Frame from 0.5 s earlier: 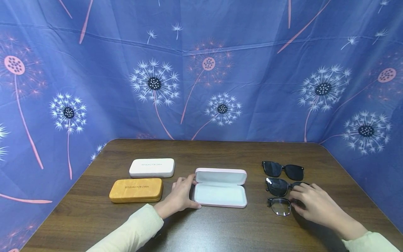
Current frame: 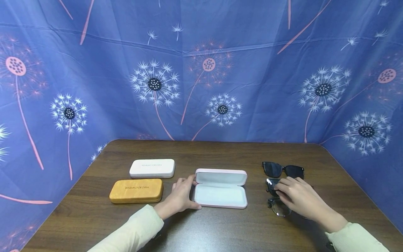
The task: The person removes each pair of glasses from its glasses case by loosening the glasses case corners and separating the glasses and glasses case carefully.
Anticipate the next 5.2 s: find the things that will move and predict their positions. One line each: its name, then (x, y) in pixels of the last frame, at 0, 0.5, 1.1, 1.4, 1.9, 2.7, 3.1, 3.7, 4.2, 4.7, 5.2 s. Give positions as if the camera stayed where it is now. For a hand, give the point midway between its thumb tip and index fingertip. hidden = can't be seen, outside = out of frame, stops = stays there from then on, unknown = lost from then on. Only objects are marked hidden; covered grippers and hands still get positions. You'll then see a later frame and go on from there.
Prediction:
right hand: (281, 193) (261, 183) (245, 173) (243, 172) (242, 173) (242, 173) (242, 171) (241, 173) (241, 176) (240, 178) (239, 182)

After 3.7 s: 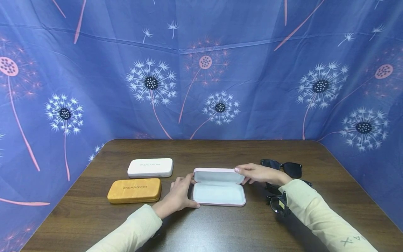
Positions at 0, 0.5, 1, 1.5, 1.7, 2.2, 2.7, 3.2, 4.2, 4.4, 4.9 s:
right hand: (239, 171) (239, 174) (238, 176) (237, 180) (237, 182) (237, 184) (238, 188) (237, 191) (237, 200) stops

